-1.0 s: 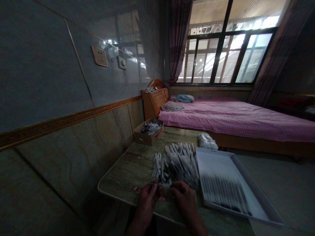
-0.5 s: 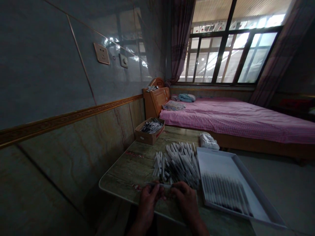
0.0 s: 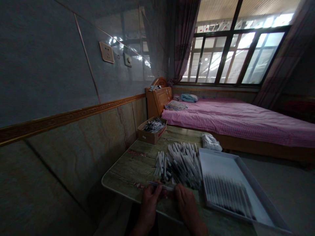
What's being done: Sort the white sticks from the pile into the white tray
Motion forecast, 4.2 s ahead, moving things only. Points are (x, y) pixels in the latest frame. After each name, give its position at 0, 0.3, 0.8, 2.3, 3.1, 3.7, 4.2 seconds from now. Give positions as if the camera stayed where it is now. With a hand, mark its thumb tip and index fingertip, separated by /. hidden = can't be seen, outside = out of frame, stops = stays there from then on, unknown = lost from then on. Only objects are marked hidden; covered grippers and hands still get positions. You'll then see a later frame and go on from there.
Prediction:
white pen-like stick: (166, 188) (166, 189) (166, 188) (176, 176) (178, 176) (170, 182) (169, 184)
left hand: (162, 185)/(161, 185) (162, 186)/(161, 185) (162, 185)/(162, 185) (160, 184)/(159, 181) (162, 182)/(167, 180) (158, 177)/(157, 174) (158, 179)/(158, 177)
right hand: (177, 188)/(173, 194) (175, 189)/(173, 197) (175, 187)/(173, 198) (184, 185)/(181, 185) (187, 186)/(184, 186) (182, 189)/(178, 188) (181, 190)/(178, 188)

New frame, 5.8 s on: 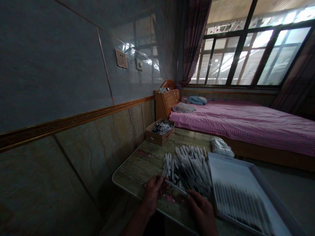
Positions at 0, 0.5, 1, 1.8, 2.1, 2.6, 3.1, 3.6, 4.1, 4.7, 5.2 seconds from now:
white pen-like stick: (176, 187) (173, 188) (174, 189) (176, 189) (175, 190) (175, 192) (171, 193) (188, 185) (191, 183) stops
left hand: (164, 178)/(162, 179) (163, 179)/(161, 180) (165, 180)/(162, 181) (163, 186)/(165, 183) (163, 187)/(166, 184) (162, 188)/(167, 187) (162, 190)/(168, 190) (166, 180)/(170, 177) (181, 185)/(179, 180) (177, 186)/(177, 181) (177, 185)/(179, 181)
right hand: (187, 195)/(185, 194) (185, 199)/(182, 193) (186, 201)/(182, 195) (188, 197)/(185, 195) (187, 197)/(184, 194) (187, 198)/(183, 196) (180, 200)/(176, 199) (193, 191)/(189, 189) (196, 190)/(193, 187) stops

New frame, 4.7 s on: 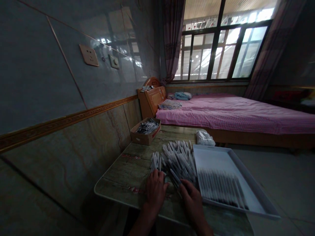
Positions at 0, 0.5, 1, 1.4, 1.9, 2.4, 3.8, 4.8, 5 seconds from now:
white pen-like stick: (176, 178) (176, 179) (166, 184) (163, 187) (161, 190) (167, 184) (217, 168) (238, 188) (237, 189)
left hand: (164, 183)/(164, 178) (164, 182)/(166, 178) (154, 184)/(157, 181) (154, 186)/(157, 184) (155, 188)/(157, 188) (156, 188)/(155, 173) (153, 187)/(155, 183) stops
right hand: (180, 184)/(177, 182) (180, 184)/(177, 182) (176, 190)/(172, 187) (174, 193)/(170, 191) (173, 195)/(168, 192) (177, 190)/(173, 189) (224, 177)/(222, 176) (241, 188)/(240, 193) (216, 180)/(213, 180)

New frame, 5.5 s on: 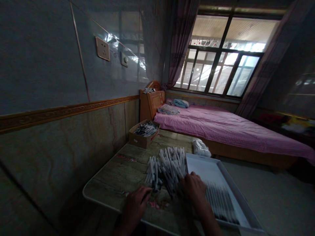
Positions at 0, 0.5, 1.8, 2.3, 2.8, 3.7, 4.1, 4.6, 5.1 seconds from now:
white pen-like stick: hidden (156, 192) (144, 184) (142, 185) (142, 185) (145, 189) (143, 184) (148, 184) (151, 186)
left hand: (149, 195)/(153, 193) (156, 189)/(156, 189) (146, 182)/(145, 185) (143, 182)/(141, 186) (144, 182)/(142, 186) (144, 185)/(143, 187) (142, 182)/(140, 181) (145, 184)/(143, 183) (148, 185)/(145, 184)
right hand: (186, 178)/(186, 182) (161, 204)/(161, 208) (179, 205)/(177, 210) (174, 207)/(173, 214) (178, 205)/(177, 214) (152, 189)/(155, 192) (163, 192)/(159, 187) (164, 188)/(162, 189) (162, 191)/(161, 189)

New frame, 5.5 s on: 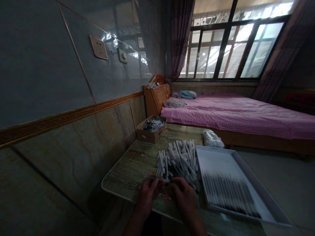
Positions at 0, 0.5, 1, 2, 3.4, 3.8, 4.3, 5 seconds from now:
white pen-like stick: (161, 179) (160, 181) (162, 183) (160, 183) (163, 181) (179, 169) (180, 168) (166, 173)
left hand: (159, 179)/(157, 178) (159, 179)/(157, 178) (159, 181)/(157, 180) (158, 181)/(157, 181) (164, 180)/(161, 180) (169, 175)/(175, 175) (173, 173)/(176, 176) (149, 166)/(149, 165)
right hand: (173, 184)/(170, 183) (172, 184)/(169, 186) (172, 184)/(171, 192) (170, 185)/(170, 191) (170, 185)/(167, 189) (186, 177)/(181, 178) (187, 177)/(181, 177) (177, 181)/(171, 180)

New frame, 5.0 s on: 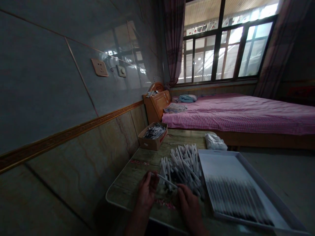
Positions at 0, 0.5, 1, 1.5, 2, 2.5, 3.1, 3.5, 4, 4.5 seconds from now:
white pen-like stick: (167, 180) (166, 183) (167, 185) (162, 188) (233, 179) (270, 203) (268, 204) stops
left hand: (151, 175)/(150, 173) (156, 175)/(152, 176) (156, 174)/(154, 174) (155, 179)/(152, 176) (164, 187)/(160, 181) (165, 190)/(164, 187) (165, 191)/(165, 188) (165, 191)/(166, 190) (162, 188)/(164, 186) (165, 171)/(165, 167)
right hand: (179, 189)/(174, 188) (178, 191)/(173, 188) (178, 194)/(175, 192) (174, 201)/(170, 203) (244, 197)/(238, 193) (275, 204)/(268, 202) (246, 201)/(241, 197) (192, 205)/(186, 200) (192, 200)/(186, 197) (195, 205)/(189, 199)

